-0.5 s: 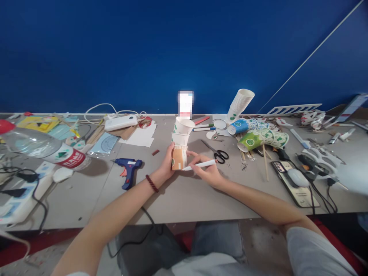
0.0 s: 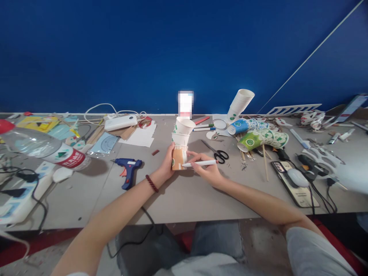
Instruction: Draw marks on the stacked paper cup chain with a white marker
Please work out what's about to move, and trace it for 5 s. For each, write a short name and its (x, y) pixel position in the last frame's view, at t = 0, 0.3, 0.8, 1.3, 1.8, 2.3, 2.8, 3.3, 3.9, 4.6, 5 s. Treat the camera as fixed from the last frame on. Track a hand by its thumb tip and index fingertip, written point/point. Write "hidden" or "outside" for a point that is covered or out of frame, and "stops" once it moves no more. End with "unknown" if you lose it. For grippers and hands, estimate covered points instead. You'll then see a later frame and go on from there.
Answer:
white marker: (200, 163) (199, 165) (199, 164) (199, 162) (199, 164) (198, 166) (199, 163) (198, 163) (198, 164) (204, 158) (206, 156)
right hand: (190, 163)/(191, 165) (189, 165)/(191, 167) (189, 164)/(191, 167) (191, 161)/(190, 162) (190, 164)/(191, 166) (188, 167)/(190, 170) (190, 163)/(190, 163) (190, 163)/(190, 163) (189, 165)/(190, 167) (196, 156)/(195, 156) (199, 155)/(195, 151)

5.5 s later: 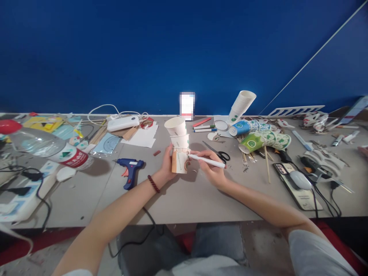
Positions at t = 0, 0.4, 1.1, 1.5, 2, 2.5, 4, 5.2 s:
left hand: (172, 142)/(187, 149) (179, 145)/(191, 152) stops
right hand: (200, 160)/(198, 157) (200, 157)/(198, 157) (199, 156)/(198, 157) (197, 159)/(198, 161) (196, 162)/(195, 165) (193, 165)/(196, 169) (197, 160)/(193, 162) (197, 160)/(193, 164)

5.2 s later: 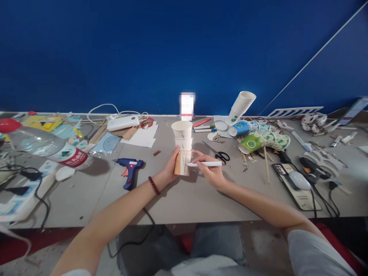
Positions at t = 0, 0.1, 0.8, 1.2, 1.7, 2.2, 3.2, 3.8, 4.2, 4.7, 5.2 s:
right hand: (197, 160)/(193, 164) (197, 160)/(193, 164) (196, 161)/(192, 165) (198, 158)/(193, 158) (198, 158)/(193, 157) (195, 161)/(193, 165) (196, 160)/(193, 164) (198, 158)/(192, 157) (197, 161)/(193, 165) (198, 158)/(192, 158) (198, 158)/(192, 158)

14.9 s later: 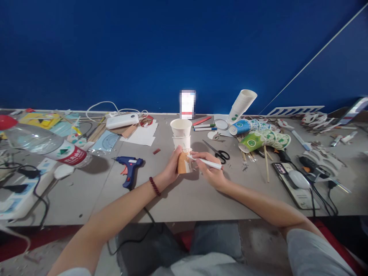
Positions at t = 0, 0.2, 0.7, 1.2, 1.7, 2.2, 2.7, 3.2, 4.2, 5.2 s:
right hand: (196, 159)/(192, 158) (196, 160)/(192, 162) (194, 161)/(190, 164) (194, 160)/(191, 160) (194, 161)/(191, 165) (193, 165)/(191, 169) (193, 162)/(192, 168) (193, 163)/(192, 169) (194, 161)/(191, 166) (195, 159)/(192, 162)

